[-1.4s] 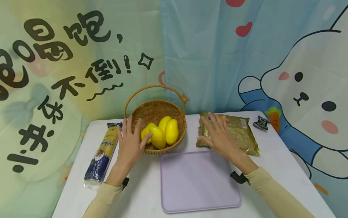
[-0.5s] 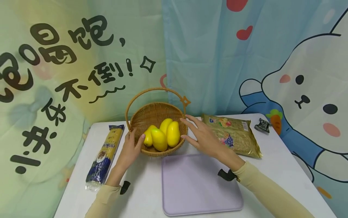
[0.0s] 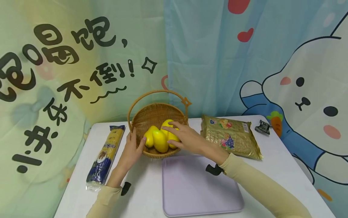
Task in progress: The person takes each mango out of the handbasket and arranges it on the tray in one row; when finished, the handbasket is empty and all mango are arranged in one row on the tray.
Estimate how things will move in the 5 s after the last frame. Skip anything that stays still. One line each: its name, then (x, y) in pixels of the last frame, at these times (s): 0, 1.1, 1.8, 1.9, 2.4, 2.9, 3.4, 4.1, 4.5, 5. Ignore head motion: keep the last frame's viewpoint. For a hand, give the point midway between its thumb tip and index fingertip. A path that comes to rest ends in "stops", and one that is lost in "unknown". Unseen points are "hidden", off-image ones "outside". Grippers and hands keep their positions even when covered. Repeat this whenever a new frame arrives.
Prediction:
yellow mango: (160, 141) (161, 143) (167, 137) (168, 140) (178, 171) (175, 185) stops
right hand: (170, 135) (163, 143) (170, 135) (172, 136) (183, 163) (178, 175) (175, 177) (177, 175) (178, 173) (181, 148)

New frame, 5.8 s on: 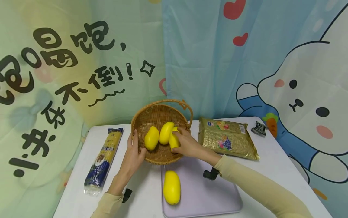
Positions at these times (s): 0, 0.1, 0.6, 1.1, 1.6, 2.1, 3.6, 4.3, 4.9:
yellow mango: (175, 139) (175, 139) (175, 137) (175, 137) (175, 133) (184, 139) (188, 181) stops
right hand: (176, 140) (176, 139) (177, 139) (176, 137) (176, 135) (184, 143) (187, 183) (188, 167) (180, 126)

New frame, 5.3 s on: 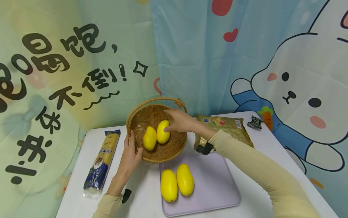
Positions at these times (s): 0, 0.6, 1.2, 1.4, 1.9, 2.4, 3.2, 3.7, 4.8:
yellow mango: (163, 132) (163, 133) (165, 132) (164, 131) (164, 130) (164, 128) (174, 129) (193, 140) (202, 175)
right hand: (168, 120) (166, 126) (164, 130) (164, 131) (166, 129) (165, 128) (176, 129) (194, 140) (203, 171)

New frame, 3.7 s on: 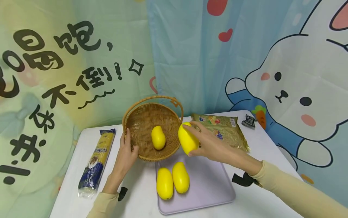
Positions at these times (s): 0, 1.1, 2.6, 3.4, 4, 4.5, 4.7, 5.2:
yellow mango: (188, 139) (197, 173) stops
right hand: (190, 139) (198, 169) (201, 162) (185, 134) (163, 127) (160, 132) (160, 133) (158, 136)

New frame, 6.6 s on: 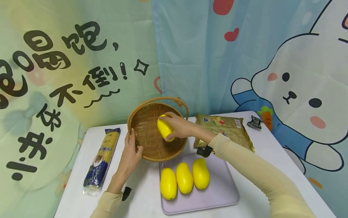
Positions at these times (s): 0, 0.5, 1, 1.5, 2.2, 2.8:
yellow mango: (166, 128) (179, 129) (203, 133) (220, 145) (220, 167) (218, 169)
right hand: (167, 128) (180, 129) (204, 134) (220, 145) (219, 163) (218, 166)

